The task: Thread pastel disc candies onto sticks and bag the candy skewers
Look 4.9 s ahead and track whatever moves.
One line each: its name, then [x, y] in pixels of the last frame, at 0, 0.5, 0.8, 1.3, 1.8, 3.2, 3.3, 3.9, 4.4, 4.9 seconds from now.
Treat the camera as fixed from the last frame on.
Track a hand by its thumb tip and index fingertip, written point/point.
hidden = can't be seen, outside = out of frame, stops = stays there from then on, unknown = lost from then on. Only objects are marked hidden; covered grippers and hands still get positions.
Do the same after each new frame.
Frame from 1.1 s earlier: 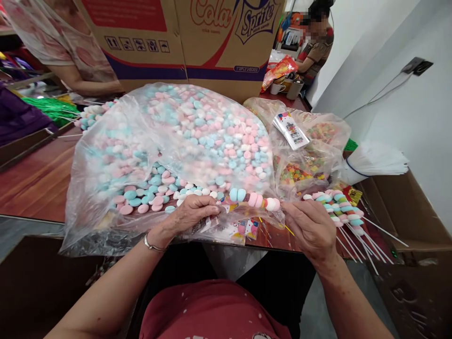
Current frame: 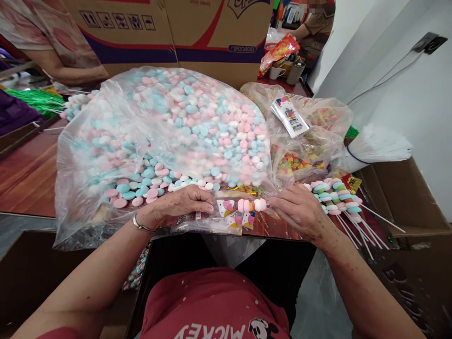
pastel candy skewer: [240, 205] [242, 206] [240, 206] [235, 206] [232, 208] [235, 189] [233, 187] [215, 195] [220, 194] [221, 195]
clear printed candy wrapper: [208, 209] [207, 208] [207, 207] [205, 208] [203, 208] [207, 170] [205, 163] [197, 167] [208, 174] [215, 179]
left hand: [215, 211]/[207, 217] [214, 209]/[204, 216] [216, 209]/[206, 215] [211, 212]/[203, 215] [214, 210]/[206, 214] [212, 196]/[211, 193] [208, 188]/[205, 187] [213, 161]/[216, 164] [224, 166]/[221, 170] [231, 176]/[227, 176]
right hand: [271, 205]/[268, 206] [275, 209]/[269, 210] [273, 210]/[266, 209] [269, 206]/[261, 207] [266, 212]/[259, 216] [255, 213]/[249, 217] [252, 213]/[247, 219] [234, 222]/[227, 226] [232, 220]/[228, 226] [228, 221]/[221, 224]

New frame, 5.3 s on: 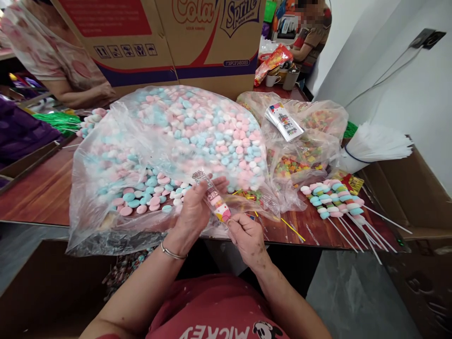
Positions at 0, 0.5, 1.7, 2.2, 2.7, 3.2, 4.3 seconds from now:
pastel candy skewer: [213, 197] [208, 198] hidden [205, 237] [205, 232] [204, 227] [220, 234]
clear printed candy wrapper: [212, 195] [208, 199] hidden [205, 237] [205, 232] [204, 227] [220, 234]
left hand: [210, 180]/[216, 179] [209, 170]/[207, 179] [226, 233]/[218, 243] [228, 222]/[223, 236] [227, 246]/[229, 252] [216, 216]/[212, 224] [233, 221]/[225, 227]
right hand: [227, 219]/[228, 230] [231, 227]/[225, 228] [231, 226]/[233, 231] [231, 225]/[217, 219] [231, 243]/[234, 250] [272, 212]/[261, 208] [287, 225]/[274, 224]

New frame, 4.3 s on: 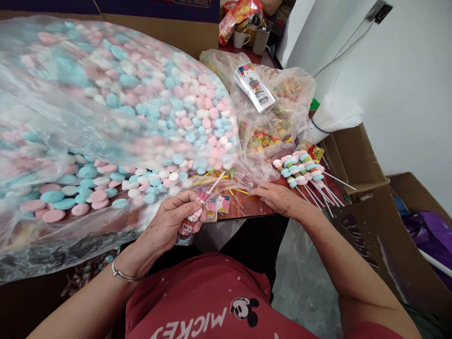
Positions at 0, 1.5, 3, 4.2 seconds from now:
pastel candy skewer: [191, 219] [191, 224] [205, 217] [188, 292]
clear printed candy wrapper: [191, 219] [191, 224] [205, 217] [188, 292]
gold twist tie: hidden hidden [210, 198] [214, 245]
left hand: [205, 203]/[197, 210] [204, 208]/[197, 214] [214, 201]/[210, 205] [217, 287]/[221, 283]
right hand: [263, 197]/[251, 198] [271, 196]/[270, 199] [222, 202]/[220, 215] [212, 283]/[219, 275]

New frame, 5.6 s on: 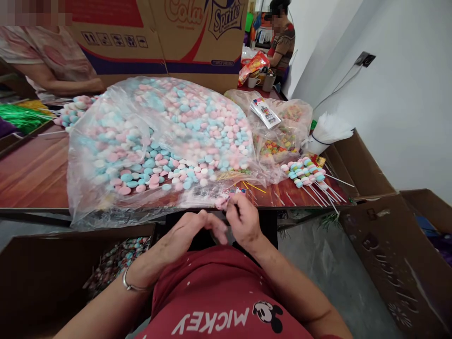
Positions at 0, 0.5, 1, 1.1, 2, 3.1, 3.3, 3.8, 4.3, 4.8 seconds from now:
pastel candy skewer: [223, 202] [156, 207] hidden hidden hidden hidden hidden hidden hidden hidden
clear printed candy wrapper: [223, 202] [156, 207] hidden hidden hidden hidden hidden hidden hidden hidden
pastel candy skewer: hidden hidden hidden hidden hidden hidden hidden [318, 165] [241, 198] [238, 206]
clear printed candy wrapper: hidden [212, 196] [212, 196] [212, 196] [241, 218] [228, 217] [229, 219] [220, 212] [206, 210] [206, 215]
left hand: [206, 210]/[223, 234] [166, 219]/[164, 225] [97, 259]/[98, 258] [121, 246]/[118, 243] [243, 222]/[237, 224] [229, 218]/[230, 225] [228, 220]/[230, 224] [222, 212]/[226, 212] [209, 207]/[215, 205] [209, 211]/[208, 221]
right hand: [227, 206]/[224, 212] [199, 219]/[199, 221] [240, 187]/[239, 193] [242, 186]/[240, 192] [251, 212]/[251, 218] [309, 189]/[304, 186] [331, 187]/[334, 186] [334, 183]/[331, 184] [280, 200]/[268, 197] [274, 201]/[264, 199]

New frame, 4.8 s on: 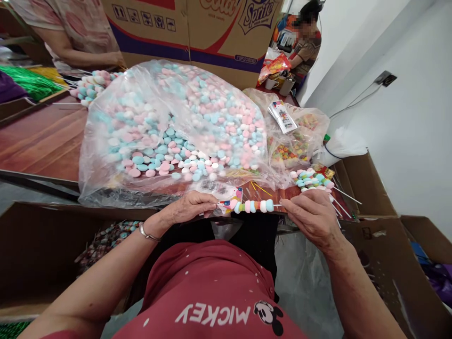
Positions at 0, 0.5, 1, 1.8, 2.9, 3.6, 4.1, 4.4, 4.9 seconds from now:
pastel candy skewer: [249, 206] [249, 202] [247, 208] [247, 209] [265, 203] [259, 207] [255, 208] [250, 215] [242, 213]
left hand: [219, 207]/[216, 216] [219, 211]/[219, 217] [219, 213]/[219, 216] [226, 208]/[227, 207] [220, 207]/[224, 209] [225, 216]/[224, 218] [224, 214]/[222, 219] [224, 216]/[221, 222] [226, 215]/[224, 218]
right hand: [286, 207]/[277, 203] [284, 203]/[277, 204] [281, 206]/[276, 211] [280, 210]/[274, 214] [301, 209]/[294, 211] [296, 209]/[288, 207] [290, 212]/[283, 210] [288, 215]/[281, 217] [278, 213]/[272, 216]

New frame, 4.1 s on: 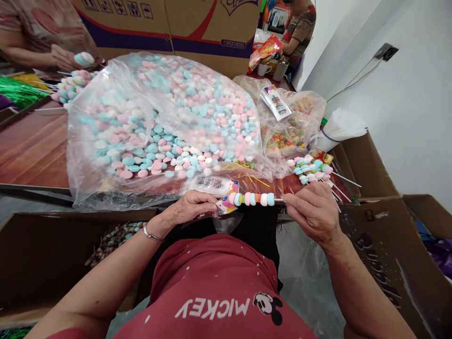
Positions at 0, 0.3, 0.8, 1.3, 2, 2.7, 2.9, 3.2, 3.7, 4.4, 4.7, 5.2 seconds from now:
pastel candy skewer: [250, 200] [246, 207] [238, 205] [240, 202] [238, 189] [226, 188] [224, 188] [229, 184] [220, 182] [216, 169] [217, 179] [210, 214]
clear printed candy wrapper: [215, 208] [214, 211] [214, 210] [218, 203] [209, 170] [205, 166] [208, 165] [224, 173] [219, 181] [216, 169] [217, 179] [210, 214]
left hand: [219, 208]/[219, 213] [219, 210]/[217, 216] [221, 209]/[220, 212] [226, 208]/[226, 211] [237, 212]/[248, 209] [219, 162]/[215, 168] [222, 162]/[218, 170] [246, 189]/[242, 187] [222, 152]/[216, 159] [239, 174]/[231, 178] [234, 176]/[229, 177] [240, 213]/[235, 210]
right hand: [286, 201]/[278, 199] [284, 204]/[277, 206] [274, 202]/[269, 207] [273, 204]/[268, 208] [260, 204]/[254, 209] [238, 210]/[233, 215] [234, 211]/[232, 217] [241, 207]/[235, 208] [234, 211]/[229, 213] [242, 195]/[238, 186] [231, 201]/[223, 198] [238, 203]/[238, 209]

